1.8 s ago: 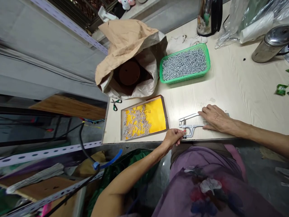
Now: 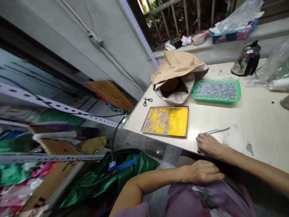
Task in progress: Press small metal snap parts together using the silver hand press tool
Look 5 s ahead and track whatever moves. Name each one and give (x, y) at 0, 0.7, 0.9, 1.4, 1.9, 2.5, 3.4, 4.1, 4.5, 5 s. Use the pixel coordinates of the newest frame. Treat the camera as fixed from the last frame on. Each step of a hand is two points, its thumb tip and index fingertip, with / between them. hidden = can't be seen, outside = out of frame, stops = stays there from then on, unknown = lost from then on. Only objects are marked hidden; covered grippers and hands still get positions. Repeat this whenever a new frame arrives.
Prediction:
silver hand press tool: (212, 134) (208, 143) (208, 143) (208, 144) (207, 144) (208, 144) (210, 145) (217, 146) (209, 140) (211, 135)
right hand: (198, 144)/(201, 148) (219, 86)/(216, 86) (221, 97)/(217, 97) (222, 150)/(217, 148) (222, 150)/(218, 152) (224, 152)/(218, 154) (220, 149)/(220, 142) (224, 148)/(222, 152) (227, 138)/(226, 137) (196, 145)/(198, 147)

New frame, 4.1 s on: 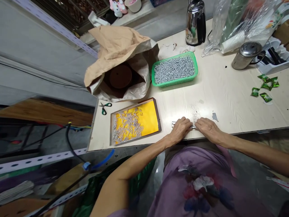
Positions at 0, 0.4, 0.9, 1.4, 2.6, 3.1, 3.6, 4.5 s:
silver hand press tool: (191, 126) (183, 124) (183, 118) (179, 131) (181, 129) (181, 130) (182, 130) (189, 125)
left hand: (192, 128)/(192, 127) (196, 137)/(199, 128) (183, 144)/(185, 139) (139, 108)/(140, 111) (176, 133)/(174, 137) (177, 133)/(174, 138) (176, 133)/(174, 138) (189, 129)/(192, 117)
right hand: (197, 126)/(196, 129) (197, 115)/(197, 114) (173, 133)/(176, 134) (169, 68)/(168, 71) (192, 132)/(193, 135) (189, 133)/(187, 123) (188, 132)/(185, 113) (193, 129)/(190, 114)

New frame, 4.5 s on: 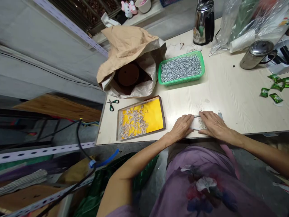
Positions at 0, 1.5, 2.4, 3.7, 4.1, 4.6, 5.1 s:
silver hand press tool: (193, 124) (187, 116) (185, 125) (186, 124) (186, 125) (186, 125) (192, 122)
left hand: (193, 128)/(197, 116) (191, 146)/(196, 140) (143, 112)/(144, 115) (183, 130)/(179, 132) (182, 131)/(179, 133) (182, 131)/(180, 133) (194, 127)/(192, 117)
right hand: (197, 128)/(195, 113) (177, 129)/(179, 130) (192, 53)/(192, 55) (200, 123)/(199, 128) (199, 124)/(199, 127) (194, 126)/(190, 109) (197, 125)/(196, 116)

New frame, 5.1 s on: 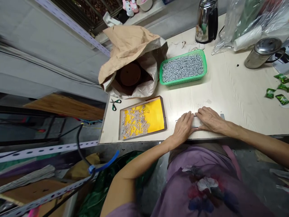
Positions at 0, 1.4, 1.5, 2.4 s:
silver hand press tool: (193, 122) (186, 127) (187, 116) (186, 123)
left hand: (195, 128)/(193, 117) (206, 139)/(207, 131) (205, 145)/(207, 139) (140, 115)/(143, 115)
right hand: (198, 126)/(197, 117) (181, 124)/(181, 125) (178, 132)/(180, 133) (186, 126)/(184, 127)

